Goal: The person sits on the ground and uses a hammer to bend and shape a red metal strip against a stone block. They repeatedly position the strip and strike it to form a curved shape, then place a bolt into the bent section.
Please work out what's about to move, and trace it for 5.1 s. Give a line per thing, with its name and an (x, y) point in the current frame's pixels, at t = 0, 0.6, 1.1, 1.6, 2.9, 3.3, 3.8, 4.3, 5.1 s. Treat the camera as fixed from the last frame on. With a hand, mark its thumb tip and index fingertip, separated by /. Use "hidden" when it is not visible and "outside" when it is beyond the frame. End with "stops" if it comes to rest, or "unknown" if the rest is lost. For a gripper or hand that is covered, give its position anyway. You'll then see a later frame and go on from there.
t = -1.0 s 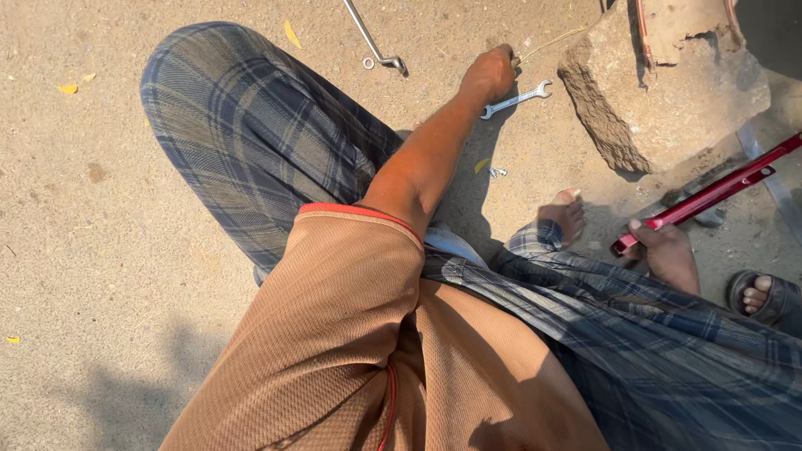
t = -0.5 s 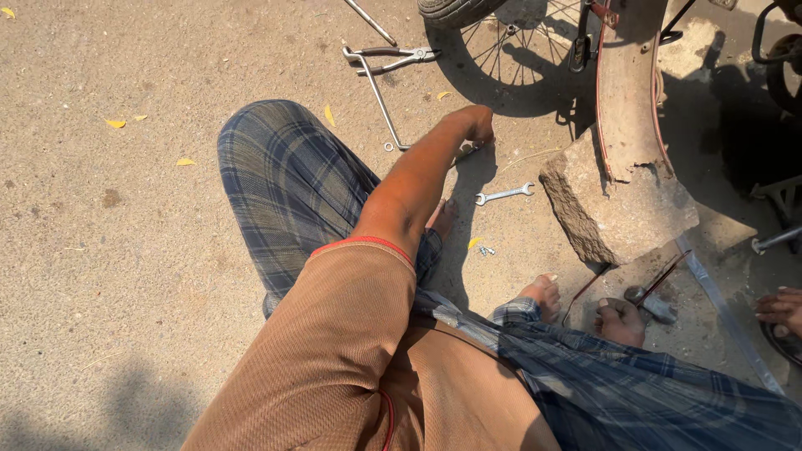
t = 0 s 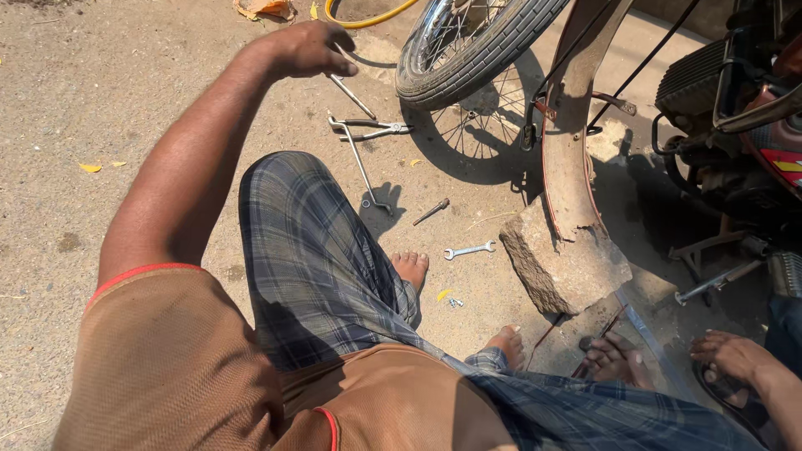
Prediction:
red metal strip: (600, 340) (587, 292) stops
long steel bolt: (431, 212) (431, 212) (431, 212) (431, 212) (473, 219) (607, 238) (607, 238) (578, 238) hidden
small metal nut: hidden hidden hidden hidden hidden (561, 219) (557, 227) (548, 235) hidden
left hand: (352, 73)/(345, 47) (256, 233)/(228, 218) (342, 115)/(347, 87) (456, 115)/(466, 104) (466, 223)/(463, 224) (567, 205)/(566, 226) (565, 213)/(562, 228) (554, 225)/(553, 226) (543, 182)/(537, 193)
right hand: (625, 335)/(609, 330) (607, 338)/(589, 331) (566, 295)/(547, 292) (558, 291)/(542, 290) (503, 244)/(506, 229) (624, 256)/(623, 259) (594, 252)/(602, 253) (563, 241)/(569, 229) (545, 226)/(553, 225)

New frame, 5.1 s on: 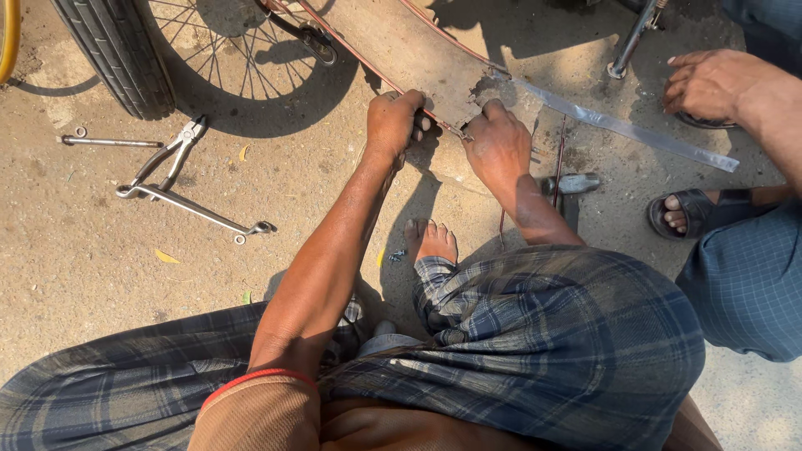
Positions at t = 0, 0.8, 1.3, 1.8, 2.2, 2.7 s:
long steel bolt: hidden (511, 176) (503, 178) (437, 185) (464, 181) (495, 176)
right hand: (468, 140)/(476, 131) (428, 167)/(444, 125) (431, 168)/(443, 134) (448, 190)/(448, 169) (438, 179)/(450, 131) (414, 173)/(435, 119)

